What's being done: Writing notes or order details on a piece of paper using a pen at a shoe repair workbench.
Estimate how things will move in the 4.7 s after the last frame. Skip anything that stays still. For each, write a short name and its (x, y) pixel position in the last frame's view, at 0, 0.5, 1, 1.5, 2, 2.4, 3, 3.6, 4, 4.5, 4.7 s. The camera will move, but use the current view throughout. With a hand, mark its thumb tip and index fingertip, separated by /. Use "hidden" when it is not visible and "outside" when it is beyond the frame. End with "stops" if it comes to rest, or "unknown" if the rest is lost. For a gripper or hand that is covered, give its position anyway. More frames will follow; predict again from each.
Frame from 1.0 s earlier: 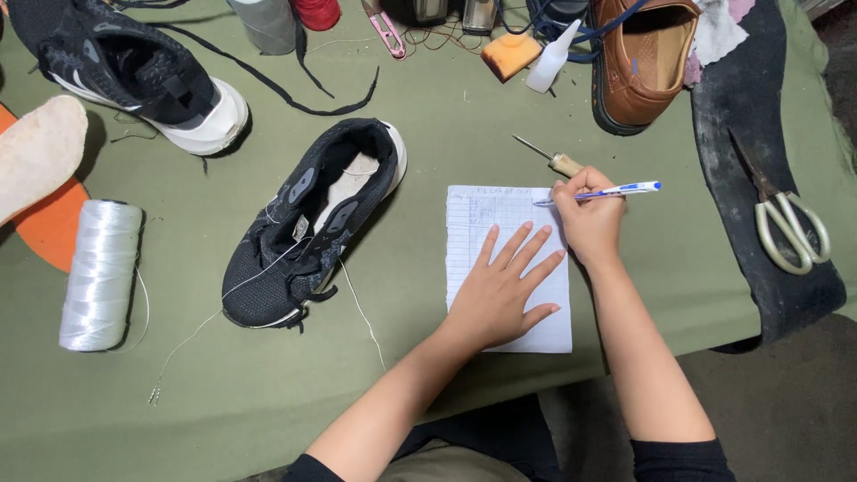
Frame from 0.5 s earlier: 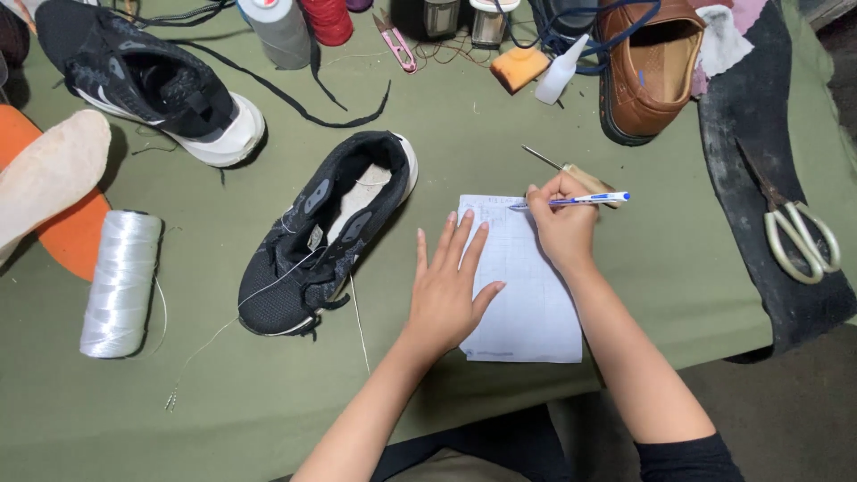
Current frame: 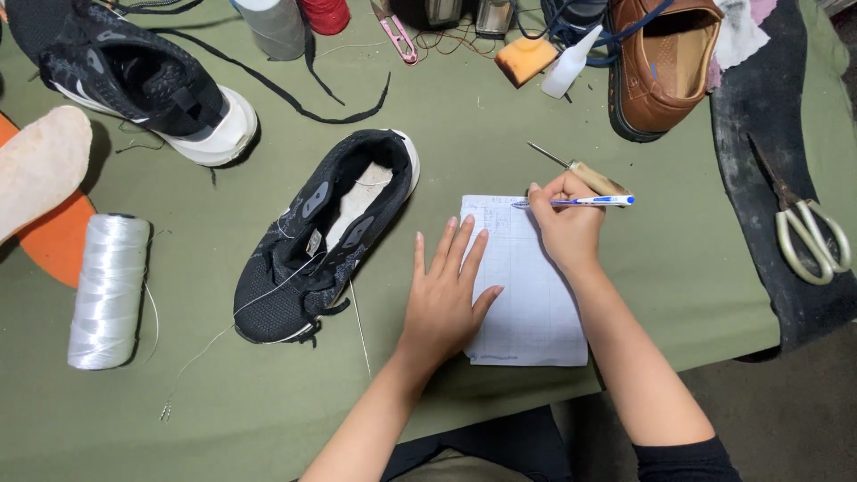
blue and white ballpoint pen: (576, 202) (579, 201) (601, 198) (604, 226) (568, 221) stops
left hand: (504, 286)/(486, 233) (503, 285)/(485, 233) (481, 270)/(469, 233) stops
right hand: (537, 187)/(541, 201) (542, 186)/(547, 201) (562, 170)/(567, 177) (552, 196)/(561, 201) (529, 203)/(534, 217) (526, 204)/(530, 218) (528, 204)/(531, 218) stops

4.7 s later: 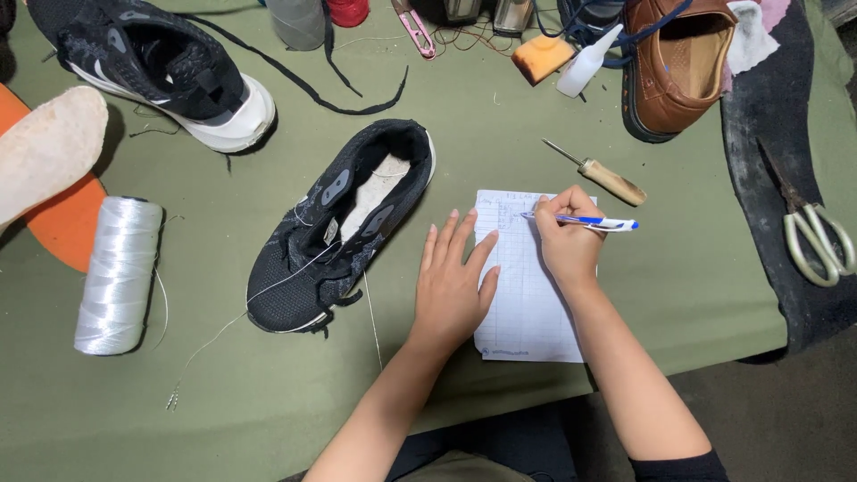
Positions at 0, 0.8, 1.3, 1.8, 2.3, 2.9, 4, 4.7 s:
blue and white ballpoint pen: (581, 221) (582, 219) (578, 218) (641, 221) (745, 269) (671, 300) (829, 452) (728, 362)
sheet of lined paper: (536, 276) (536, 276) (536, 276) (536, 276) (536, 276) (536, 276) (730, 436) (672, 368)
left hand: (495, 266)/(494, 235) (494, 266)/(494, 236) (494, 266)/(494, 235) (491, 262)/(490, 234) (467, 254)/(468, 241) (492, 329)/(487, 298) (571, 359)/(579, 394) (601, 359)/(619, 406)
right hand: (546, 201)/(549, 216) (546, 201)/(549, 216) (542, 199)/(545, 214) (619, 182)/(611, 200) (711, 252)/(727, 236) (661, 304)/(649, 309) (776, 449)/(806, 463) (704, 357)/(699, 354)

